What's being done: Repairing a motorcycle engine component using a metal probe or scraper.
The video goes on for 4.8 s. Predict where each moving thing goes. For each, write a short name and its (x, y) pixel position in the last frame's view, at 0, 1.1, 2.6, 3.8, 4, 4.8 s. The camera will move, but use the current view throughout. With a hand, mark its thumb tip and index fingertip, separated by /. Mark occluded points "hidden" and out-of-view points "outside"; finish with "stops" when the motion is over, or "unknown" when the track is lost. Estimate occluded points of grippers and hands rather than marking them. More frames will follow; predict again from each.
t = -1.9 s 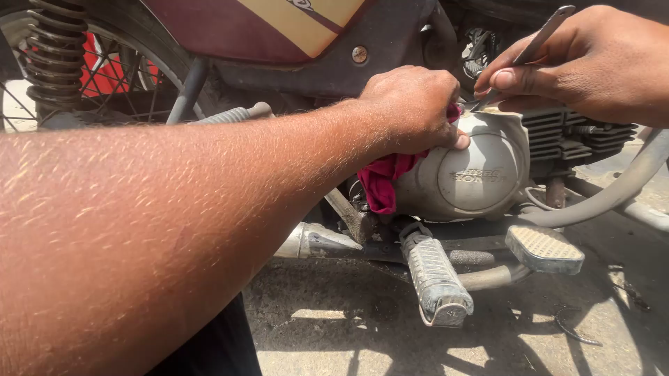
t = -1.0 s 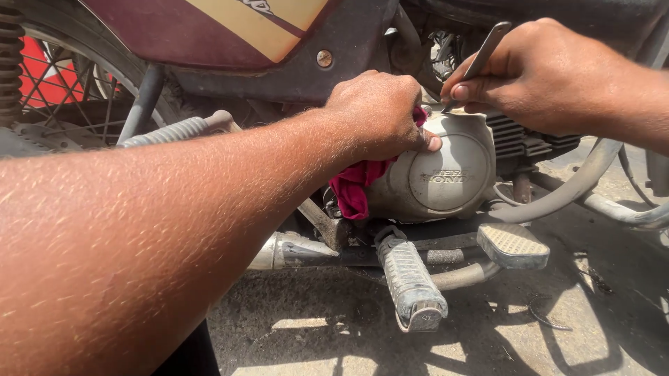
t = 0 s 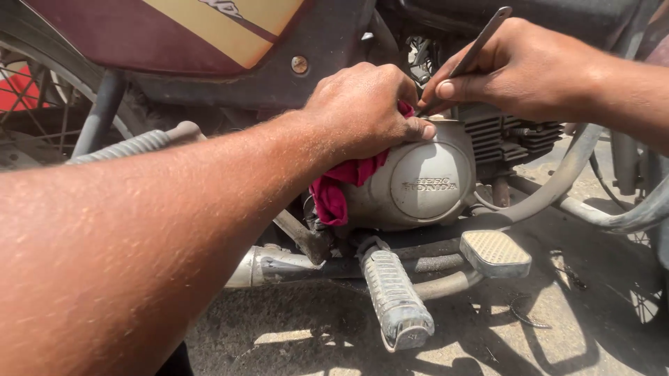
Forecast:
pink cloth rag: (343, 180) (345, 165) (338, 158) (337, 164) (340, 167) (337, 161)
flat metal scraper blade: (467, 59) (459, 47) hidden (484, 66) (460, 89) (454, 102)
left hand: (425, 148)/(400, 111) (422, 132)/(400, 116) (392, 103)/(404, 99) (395, 116)/(376, 97) (408, 125)/(382, 101) (413, 129)/(381, 93)
right hand: (436, 92)/(432, 90) (430, 71)/(420, 89) unknown

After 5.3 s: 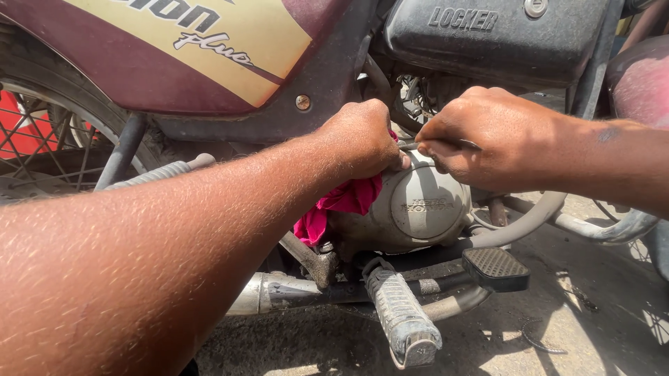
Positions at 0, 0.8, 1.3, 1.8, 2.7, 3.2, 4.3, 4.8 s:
flat metal scraper blade: (431, 145) (426, 157) (468, 93) (433, 104) (450, 108) (458, 103) (460, 93) (481, 87)
left hand: (404, 170)/(375, 136) (404, 167)/(375, 136) (403, 164)/(382, 136) (402, 154)/(381, 138) (405, 156)/(388, 141) (406, 157)/(386, 144) (399, 158)/(377, 142) (407, 162)/(380, 145)
right hand: (418, 151)/(414, 150) (408, 155)/(412, 146) (434, 122)/(439, 135) (414, 125)/(420, 128) (437, 114)/(432, 127) (450, 108)/(439, 120) (434, 106)/(433, 123) (450, 116)/(447, 116)

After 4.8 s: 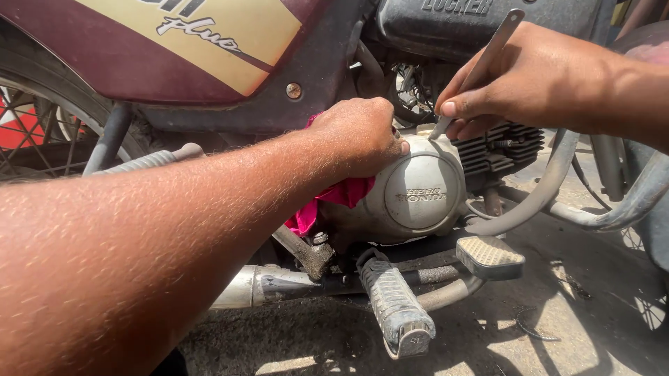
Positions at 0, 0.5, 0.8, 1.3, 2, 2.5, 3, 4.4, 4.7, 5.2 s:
flat metal scraper blade: (478, 73) (471, 90) (459, 97) (452, 91) (477, 77) (489, 70) (491, 58) (473, 93) (482, 95) (491, 97)
left hand: (403, 153)/(375, 136) (416, 167)/(382, 141) (414, 170)/(382, 141) (420, 170)/(387, 141) (421, 167)/(388, 139) (419, 167)/(385, 138) (419, 163)/(389, 132) (411, 164)/(379, 136) stops
right hand: (447, 104)/(444, 105) (441, 130)/(452, 117) (439, 127)/(453, 120) (439, 118)/(448, 118) (462, 109)/(471, 101) (468, 106)/(468, 100) (465, 79)/(467, 89) (468, 94)/(466, 110) (470, 102)/(466, 115) (474, 100)/(471, 112)

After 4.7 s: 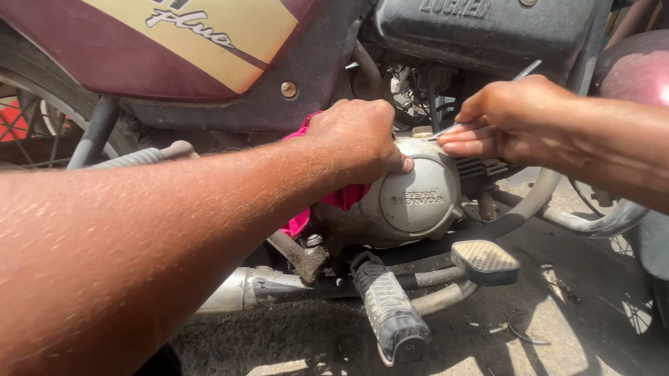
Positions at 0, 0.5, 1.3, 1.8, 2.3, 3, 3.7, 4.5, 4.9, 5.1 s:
flat metal scraper blade: (483, 104) (492, 107) (469, 115) (462, 119) (471, 126) (481, 130) (507, 99) (428, 136) (397, 103) (402, 105)
left hand: (411, 172)/(381, 140) (410, 171)/(381, 139) (410, 170)/(381, 142) (408, 174)/(378, 145) (411, 171)/(381, 141) (408, 172)/(380, 138) (408, 173)/(378, 144) (416, 172)/(386, 133) (421, 174)/(398, 139) (417, 173)/(394, 139)
right hand: (471, 111)/(467, 124) (475, 109)/(472, 121) (464, 113)/(458, 124) (463, 111)/(461, 121) (468, 115)/(465, 125) (477, 119)/(473, 128) (480, 111)/(473, 124) (457, 131)/(428, 126) (438, 121)/(447, 131) (442, 121)/(443, 132)

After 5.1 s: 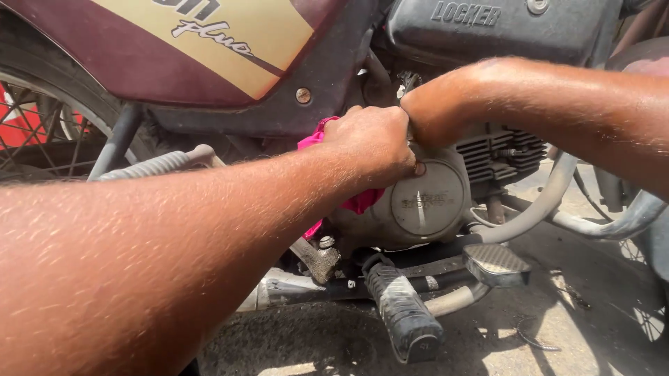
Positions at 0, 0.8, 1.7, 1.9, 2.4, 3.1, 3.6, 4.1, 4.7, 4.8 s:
pink cloth rag: (353, 202) (367, 198) (360, 198) (365, 197) (359, 197) (346, 191) (351, 189) (353, 189) (307, 180) (303, 163)
flat metal scraper blade: (409, 108) (428, 117) (419, 104) (416, 101) (422, 136) (434, 137) (441, 136) (437, 141) (427, 134) (469, 92)
left hand: (424, 173)/(402, 141) (429, 174)/(403, 140) (435, 175)/(415, 137) (432, 174)/(412, 133) (424, 172)/(399, 136) (421, 163)/(388, 129) (414, 170)/(388, 130) (414, 173)/(386, 133) (373, 184)/(347, 141) (372, 161)/(347, 142)
right hand: (449, 123)/(450, 133) (442, 126)/(434, 130) (454, 140)/(446, 134) (453, 130)/(445, 132) (451, 130)/(430, 132) (465, 128)/(443, 126) (455, 139)/(437, 130) (457, 134)/(440, 136) (463, 122)/(457, 116) (495, 84)/(490, 81)

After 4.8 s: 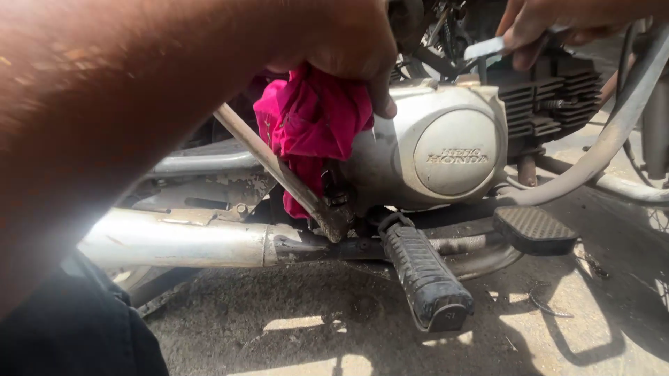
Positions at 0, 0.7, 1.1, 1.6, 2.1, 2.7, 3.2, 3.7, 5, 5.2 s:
pink cloth rag: (311, 121) (353, 152) (363, 148) (361, 148) (347, 158) (368, 155) (358, 155) (471, 47) (441, 105) (429, 100)
flat metal scraper blade: (497, 45) hidden hidden (433, 63) (436, 86) (555, 51) (468, 59) (531, 46) (550, 71) (529, 78)
left hand: (387, 118)/(359, 98) (429, 119)/(399, 72) (416, 125)/(403, 89) (414, 134)/(402, 93) (409, 140)/(392, 99) (435, 133)/(418, 80) (456, 121)/(419, 92) outside (464, 94)/(428, 113) (468, 84)/(440, 94)
right hand: (528, 33)/(521, 32) (502, 81)/(464, 70) (461, 68)/(482, 75) (466, 70)/(474, 86) (460, 75)/(441, 94) (490, 73)/(468, 74) (478, 32)/(476, 46) (517, 7)/(519, 37) (493, 84)/(490, 103) (492, 87)/(488, 103)

